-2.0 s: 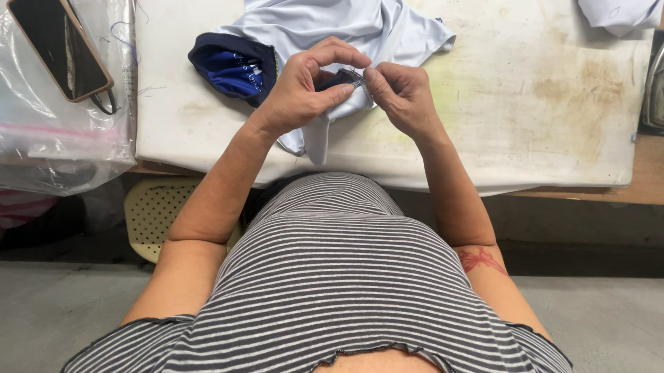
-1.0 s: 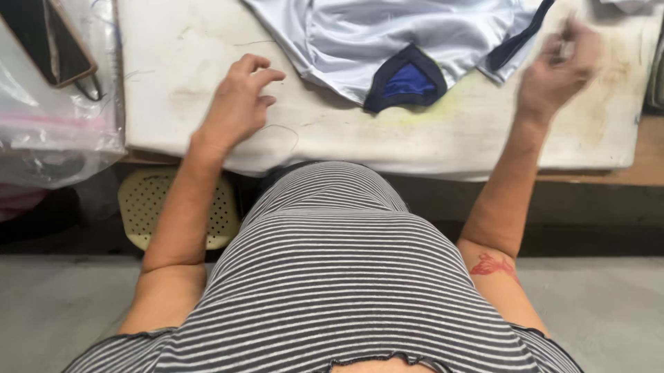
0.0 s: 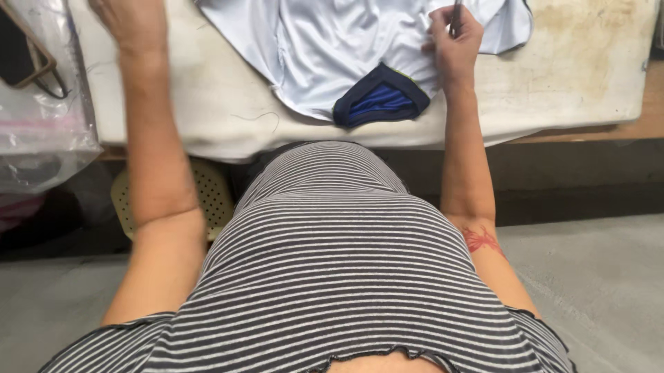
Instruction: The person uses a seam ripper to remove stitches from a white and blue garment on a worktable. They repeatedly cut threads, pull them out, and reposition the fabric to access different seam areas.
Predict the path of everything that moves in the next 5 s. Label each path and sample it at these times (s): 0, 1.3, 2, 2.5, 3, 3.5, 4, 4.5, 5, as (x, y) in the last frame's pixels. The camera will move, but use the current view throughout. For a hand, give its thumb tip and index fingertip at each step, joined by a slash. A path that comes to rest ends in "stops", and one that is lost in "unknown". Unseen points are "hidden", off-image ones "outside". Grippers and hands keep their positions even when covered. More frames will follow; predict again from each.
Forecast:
white shirt with blue trim: (358, 41) (344, 30) (343, 17) (345, 15) (367, 7) outside outside outside outside
small dark metal thread snips: (456, 19) (419, 55) (405, 40) (408, 39) (443, 40) outside outside outside outside
left hand: (149, 15)/outside (392, 65)/(387, 57) (389, 37)/(386, 34) (393, 36)/(391, 30) outside outside outside outside outside
right hand: (431, 8)/(431, 11) (414, 57)/(416, 54) (406, 41)/(407, 46) (408, 40)/(407, 47) (427, 42)/(446, 24) outside outside outside outside

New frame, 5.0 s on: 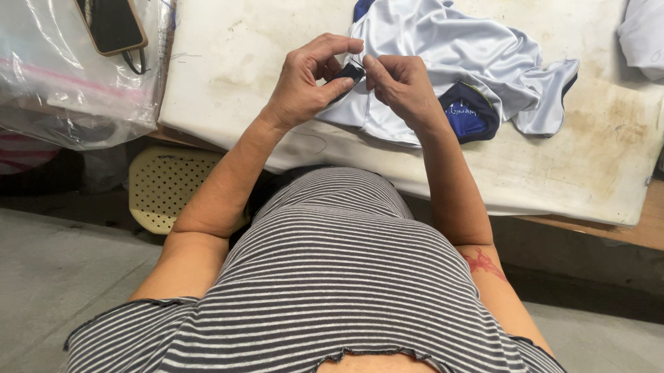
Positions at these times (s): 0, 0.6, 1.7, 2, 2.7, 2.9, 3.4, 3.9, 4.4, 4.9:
white shirt with blue trim: (451, 62) (447, 59) (441, 59) (443, 62) (442, 64) (447, 68) (444, 72) (411, 76) (387, 93) (383, 91)
small dark metal thread snips: (362, 65) (361, 65) (355, 69) (365, 70) (385, 41) (404, 35) (366, 83) (489, 87) (475, 142) (503, 149)
left hand: (353, 83)/(362, 48) (352, 82)/(367, 48) (334, 73)/(363, 41) (343, 76)/(362, 26) (341, 85)/(349, 75) (340, 92)/(359, 71) (346, 101)/(367, 76) (233, 49)/(219, 21) (226, 63)/(227, 44) (319, 151)/(323, 150)
right hand: (367, 58)/(368, 89) (365, 60)/(375, 88) (359, 64)/(373, 91) (364, 59)/(370, 85) (357, 54)/(357, 58) (390, 40)/(381, 49) (370, 80)/(377, 105) (466, 92)/(478, 89) (467, 139)/(472, 134) (490, 139)/(495, 134)

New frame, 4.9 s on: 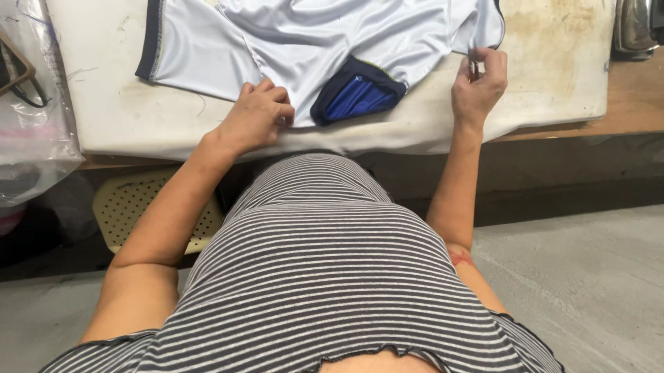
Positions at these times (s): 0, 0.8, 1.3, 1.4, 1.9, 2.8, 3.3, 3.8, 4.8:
white shirt with blue trim: (332, 41) (332, 50) (318, 12) (315, 13) (318, 21) (323, 25) (319, 28) (324, 43) (348, 43)
small dark metal thread snips: (474, 64) (438, 91) (423, 38) (411, 42) (398, 43) (400, 27) (397, 60) (465, 35) (487, 87)
left hand: (284, 125)/(287, 122) (395, 96)/(393, 86) (372, 50)/(378, 13) (369, 45)/(375, 13) (372, 63)/(383, 20) (381, 72)/(387, 60) (374, 70)/(389, 44) (241, 23)/outside (226, 67)/(225, 68)
right hand: (458, 58)/(461, 50) (416, 94)/(419, 97) (417, 34)/(423, 39) (401, 40)/(411, 46) (385, 48)/(395, 43) (398, 36)/(400, 45) (401, 55)/(407, 78) (439, 48)/(454, 40) (473, 87)/(474, 77)

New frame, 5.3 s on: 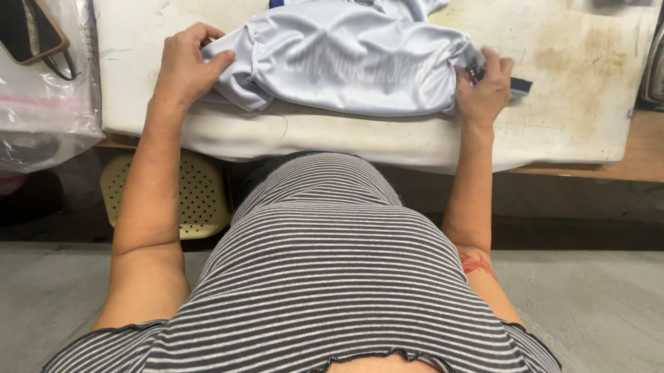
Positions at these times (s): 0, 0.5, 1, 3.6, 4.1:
white shirt with blue trim: (348, 57) (348, 67) (348, 66) (388, 20) outside
small dark metal thread snips: (474, 73) (401, 30) (398, 57) (447, 65) (369, 90)
left hand: (226, 55)/(217, 38) (373, 24)/(375, 5) (379, 36)/(376, 16) (239, 76)/(282, 39) (317, 70)/(315, 66)
right hand: (463, 68)/(482, 54) (389, 25)/(402, 20) (399, 65)/(398, 49) (436, 67)/(438, 50) (358, 101)/(360, 90)

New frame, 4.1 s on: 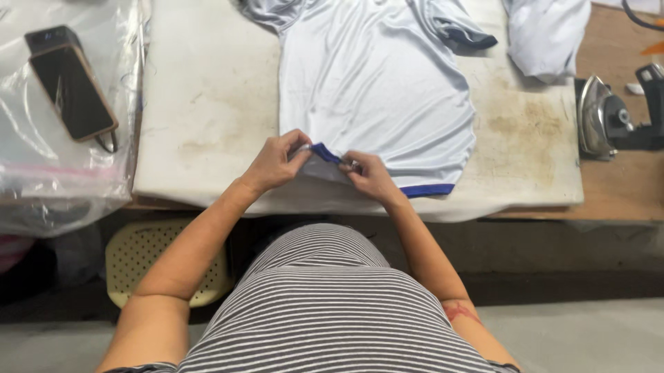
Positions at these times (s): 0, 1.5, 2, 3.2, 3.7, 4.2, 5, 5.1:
white shirt with blue trim: (373, 83) (333, 81) (333, 83) (333, 93) stops
small dark metal thread snips: (351, 166) (425, 75) (419, 78) (387, 109) (385, 110) (384, 110) (405, 101) (412, 100)
left hand: (308, 152)/(306, 150) (187, 55)/(185, 57) (379, 85)/(372, 64) (369, 117)/(390, 99) (373, 117)/(393, 99) (372, 120)/(394, 102) (378, 123)/(381, 81) (385, 119)/(383, 92)
right hand: (342, 174)/(343, 166) (410, 83)/(412, 84) (409, 84)/(407, 84) (392, 108)/(393, 122) (390, 108)/(389, 120) (389, 109)/(388, 119) (385, 109)/(385, 108) (389, 106)/(389, 104)

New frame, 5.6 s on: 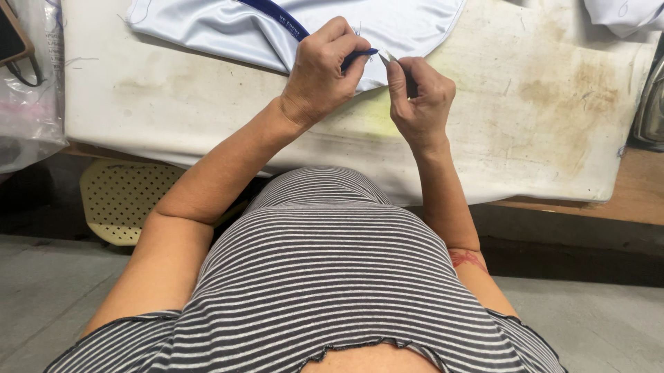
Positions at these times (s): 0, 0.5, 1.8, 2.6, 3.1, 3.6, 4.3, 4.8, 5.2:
white shirt with blue trim: (306, 23) (309, 21) (305, 22) (303, 25) (304, 26) (309, 23) (309, 23) (307, 27) outside
small dark metal thread snips: (393, 64) (392, 60) (387, 62) (386, 63) (424, 36) (403, 58) (396, 61) (415, 57) (494, 72)
left hand: (368, 53)/(365, 51) (373, 50)/(371, 49) (364, 47)/(365, 46) (365, 48)/(363, 48) (366, 51)/(366, 59) (369, 45)/(368, 53) (374, 41)/(373, 49) (375, 47)/(375, 52) outside
right hand: (390, 62)/(395, 71) (388, 58)/(392, 69) (377, 61)/(387, 67) (381, 60)/(389, 68) (403, 38)/(401, 46) (389, 56)/(393, 66) (386, 61)/(395, 71) (394, 59)/(397, 63) (471, 61)/(479, 54)

